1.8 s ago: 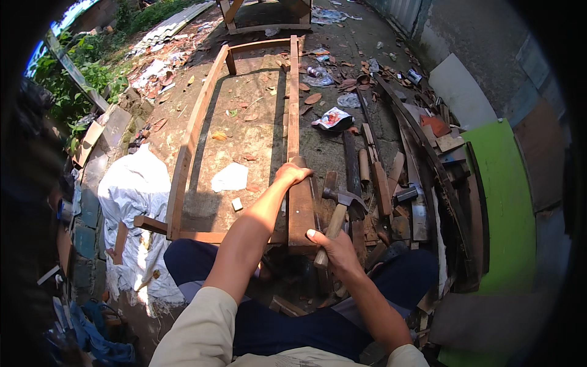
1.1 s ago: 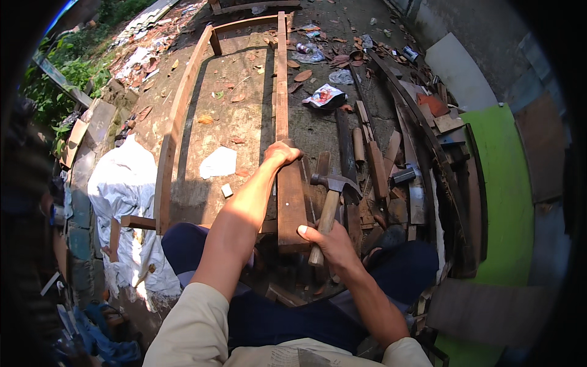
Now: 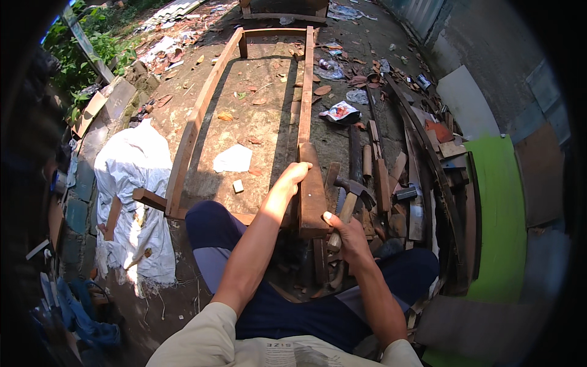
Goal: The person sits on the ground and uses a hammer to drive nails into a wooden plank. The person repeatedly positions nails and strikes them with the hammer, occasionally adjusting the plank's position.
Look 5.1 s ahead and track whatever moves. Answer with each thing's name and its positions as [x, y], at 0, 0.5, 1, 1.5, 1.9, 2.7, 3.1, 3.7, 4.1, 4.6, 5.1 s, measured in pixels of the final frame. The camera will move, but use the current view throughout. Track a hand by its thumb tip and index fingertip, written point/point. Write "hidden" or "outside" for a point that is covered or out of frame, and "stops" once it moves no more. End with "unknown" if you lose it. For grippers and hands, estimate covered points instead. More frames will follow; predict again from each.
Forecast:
claw hammer with wooden handle: [349, 206] [349, 209] [345, 207] [339, 205] [340, 206] [347, 207] [346, 206] [347, 201] [365, 236] [374, 239] [351, 267]
left hand: [312, 162]/[314, 169] [325, 175]/[294, 168] [314, 173]/[300, 175] [294, 180]/[309, 190] [291, 188]/[308, 195] [313, 214]/[306, 203] [320, 222]/[296, 202] [326, 221]/[300, 196] [315, 236]/[305, 224] [289, 235]/[290, 242] [281, 253]/[280, 250]
right hand: [327, 214]/[327, 217] [329, 221]/[327, 219] [324, 217]/[325, 223] [314, 218]/[312, 217] [311, 221]/[310, 218] [323, 216]/[320, 210] [330, 219]/[326, 214] [338, 212]/[335, 215] [355, 238]/[354, 241] [366, 258]/[374, 260] [356, 282]/[360, 277]

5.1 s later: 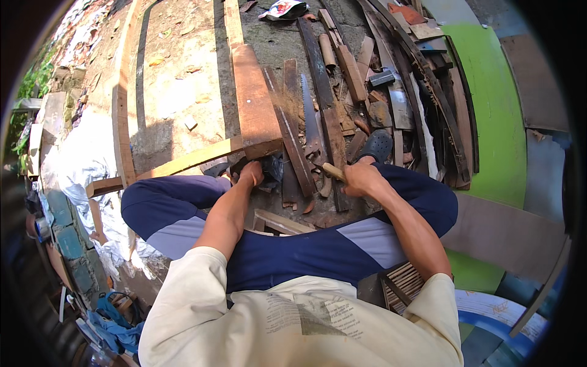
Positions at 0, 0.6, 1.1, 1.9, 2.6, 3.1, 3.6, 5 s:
claw hammer with wooden handle: [338, 172] [335, 165] [330, 171] [310, 153] [332, 160] [334, 162] [337, 165] [337, 169]
black plastic bag: [270, 171] [269, 171] [267, 174] [286, 179] [300, 177] [300, 180] [302, 183] [302, 185]
left hand: [260, 173]/[259, 170] [264, 185]/[261, 182] [269, 192]/[265, 190] [295, 204]/[297, 198] [281, 187]/[280, 184] [279, 185]/[279, 164] [286, 183]/[283, 180] [294, 192]/[286, 188]
right hand: [347, 190]/[352, 182] [341, 185]/[350, 172] [334, 191]/[344, 179] [299, 181]/[302, 177] [323, 181]/[328, 178] [322, 178]/[324, 179] [325, 183]/[327, 182] [327, 188]/[328, 186]

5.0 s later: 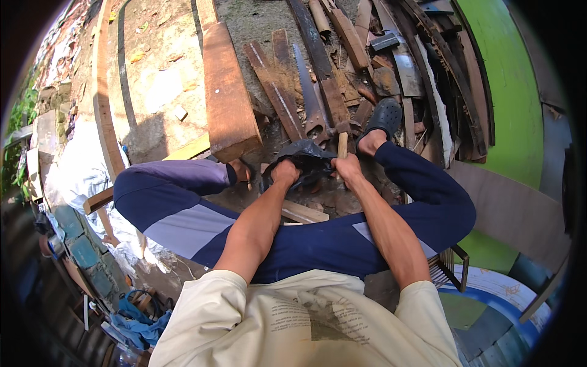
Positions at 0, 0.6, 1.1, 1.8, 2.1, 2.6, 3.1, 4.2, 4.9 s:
left hand: [299, 172]/[290, 168] [300, 170]/[291, 164] [296, 175]/[290, 170] [299, 163]/[294, 155] [284, 165]/[280, 159] [282, 160]/[278, 161] [289, 163]/[278, 160] [280, 166]/[273, 166] [284, 163]/[285, 158]

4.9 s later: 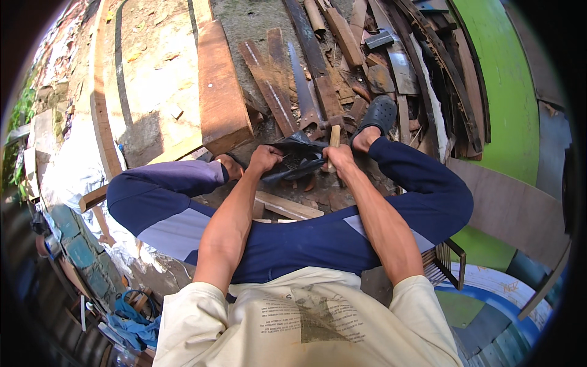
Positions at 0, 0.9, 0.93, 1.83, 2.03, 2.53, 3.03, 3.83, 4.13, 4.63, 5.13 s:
claw hammer with wooden handle: [335, 136] [295, 139] [295, 139] [275, 65] [283, 73] [285, 76] [283, 80] [290, 86] stops
black plastic bag: [296, 158] [258, 162] stops
small metal nail: hidden [251, 157] [250, 156] [192, 83] [204, 84] [210, 80] [214, 84] [229, 89] [225, 90] [210, 82] [217, 83]
left hand: [279, 160]/[279, 156] [241, 161]/[241, 162] [239, 158]/[239, 158] [182, 81]/[183, 71] [192, 78]/[192, 67] [208, 78]/[204, 71] [205, 84]/[204, 77] [221, 90]/[220, 79] [218, 89]/[216, 79] [195, 79]/[197, 68] [207, 82]/[207, 76]
right hand: [324, 154]/[325, 155] [291, 161]/[293, 163] [291, 160]/[293, 163] [251, 84]/[247, 83] [250, 89]/[248, 91] [251, 104]/[257, 102] [252, 107]/[252, 103] [261, 107]/[265, 108] stops

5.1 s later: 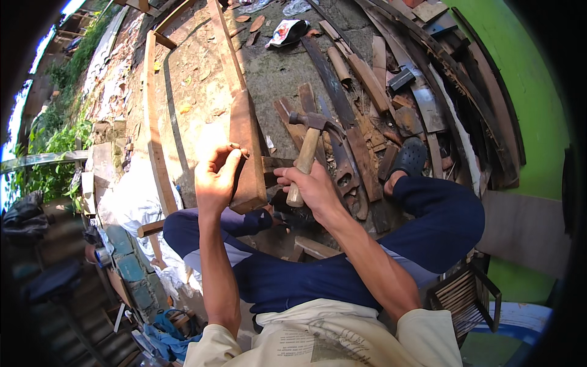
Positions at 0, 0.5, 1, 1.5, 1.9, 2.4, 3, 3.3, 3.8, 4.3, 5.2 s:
claw hammer with wooden handle: [308, 149] [307, 149] [309, 137] [317, 126] [269, 119] [265, 116] [254, 117] [243, 113] [254, 114] [267, 114] [238, 118]
small metal nail: [245, 154] [244, 155] [245, 153] [252, 146] [260, 139] [258, 138] [261, 136] [263, 136] stops
left hand: [237, 155]/[237, 149] [237, 154]/[238, 152] [238, 153]/[239, 148] [249, 149]/[250, 145] [255, 144]/[260, 138] [254, 143]/[258, 136] [258, 144]/[262, 136] [260, 145]/[263, 137] stops
right hand: [284, 170]/[286, 168] [283, 174]/[288, 170] [293, 174]/[301, 160] [311, 173]/[321, 154] [281, 176]/[293, 135] [276, 181]/[286, 140] [266, 178]/[277, 135] [253, 177]/[271, 135] [266, 187]/[279, 145] [276, 177]/[290, 135] [264, 171]/[240, 112]

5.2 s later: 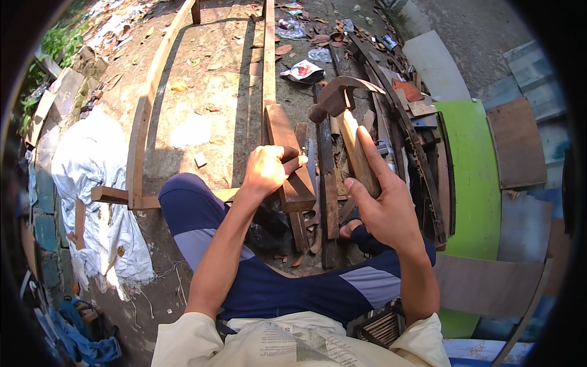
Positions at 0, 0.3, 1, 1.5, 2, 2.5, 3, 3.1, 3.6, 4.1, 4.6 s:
claw hammer with wooden handle: [351, 136] [354, 139] [378, 175] [375, 180] [359, 190] [359, 159] [364, 137] [361, 135] [335, 152] [350, 141] [343, 150]
left hand: [302, 160]/[298, 155] [301, 160]/[298, 155] [290, 147]/[289, 144] [297, 154]/[294, 149] [299, 156]/[296, 153] [296, 159]/[293, 156] [296, 162]/[295, 155] [298, 161]/[295, 156] [299, 161]/[295, 156] [295, 156]/[295, 152] [295, 128]/[255, 115]
right hand: [350, 180]/[355, 133] [354, 182]/[362, 135] [367, 194]/[362, 186] [360, 201]/[359, 191] [347, 212]/[351, 197] [349, 189]/[355, 168] [354, 172]/[358, 146] [351, 167]/[354, 141] [343, 165]/[348, 141] [347, 169]/[351, 147] [340, 175]/[345, 151]

